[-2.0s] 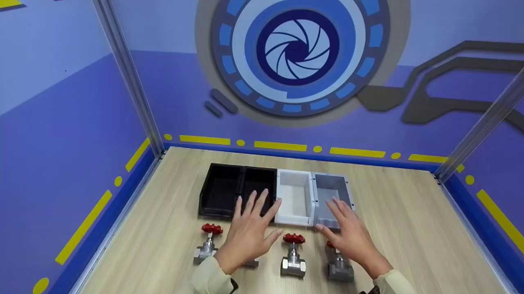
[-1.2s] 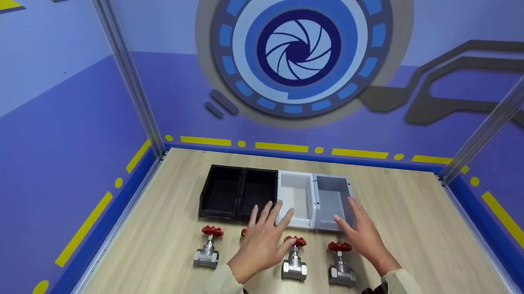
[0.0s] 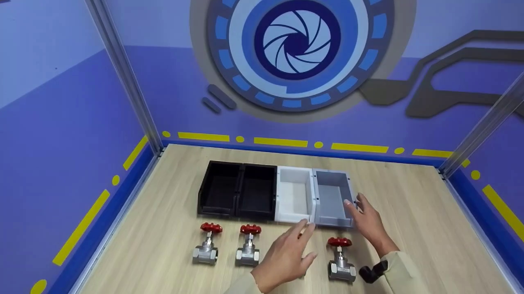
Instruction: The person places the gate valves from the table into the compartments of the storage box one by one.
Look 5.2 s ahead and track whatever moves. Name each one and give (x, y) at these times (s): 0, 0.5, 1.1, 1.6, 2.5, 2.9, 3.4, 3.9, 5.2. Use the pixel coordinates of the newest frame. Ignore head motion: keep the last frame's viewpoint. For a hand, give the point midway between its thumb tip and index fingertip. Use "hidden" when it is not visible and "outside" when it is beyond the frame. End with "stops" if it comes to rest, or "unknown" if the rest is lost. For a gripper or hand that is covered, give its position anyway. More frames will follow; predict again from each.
left hand: (317, 240) (327, 248) (332, 252) (334, 256) (341, 264) (342, 265) (347, 264) (345, 258) (343, 259)

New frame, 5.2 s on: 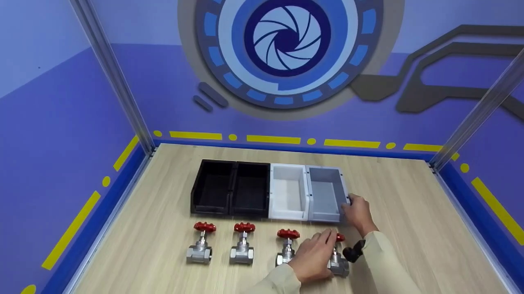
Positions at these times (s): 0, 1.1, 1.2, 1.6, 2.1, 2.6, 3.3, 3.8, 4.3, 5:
steel gate valve with red handwheel: (337, 256) (337, 256) (337, 256) (337, 256) (337, 256) (336, 254) (335, 250) (334, 243) (333, 236) (333, 228)
left hand: (336, 254) (335, 253) (335, 253) (335, 254) (335, 255) (334, 253) (333, 247) (333, 242) (332, 236) (331, 228)

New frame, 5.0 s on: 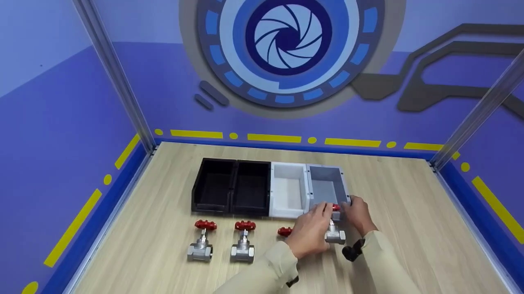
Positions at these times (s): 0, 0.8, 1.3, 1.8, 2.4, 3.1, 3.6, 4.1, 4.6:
steel gate valve with red handwheel: (333, 226) (332, 217) (334, 212) (334, 208) (333, 207) (334, 203) (334, 200) stops
left hand: (331, 226) (331, 218) (333, 213) (334, 210) (334, 208) (333, 203) (334, 200) stops

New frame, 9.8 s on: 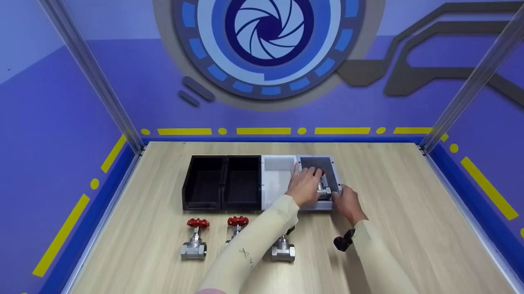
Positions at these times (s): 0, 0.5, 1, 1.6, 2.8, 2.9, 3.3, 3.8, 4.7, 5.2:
left hand: (322, 185) (322, 187) (317, 190) (314, 190) (292, 196) (291, 197) (288, 200) (287, 203) (286, 204) (284, 206)
right hand: (336, 195) (337, 194) (336, 194) (337, 194) (336, 194) (336, 194) (336, 195) (335, 193) (335, 169) (323, 173)

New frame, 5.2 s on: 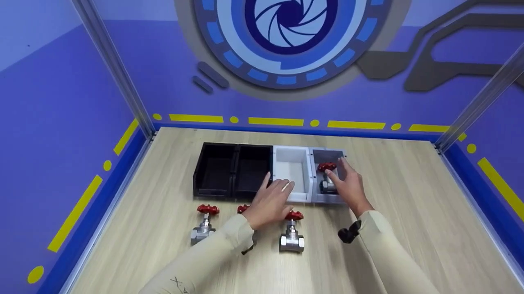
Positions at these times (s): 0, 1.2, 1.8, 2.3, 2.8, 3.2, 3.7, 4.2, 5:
left hand: (295, 197) (296, 208) (301, 220) (299, 227) (298, 230) stops
right hand: (336, 166) (314, 178) stops

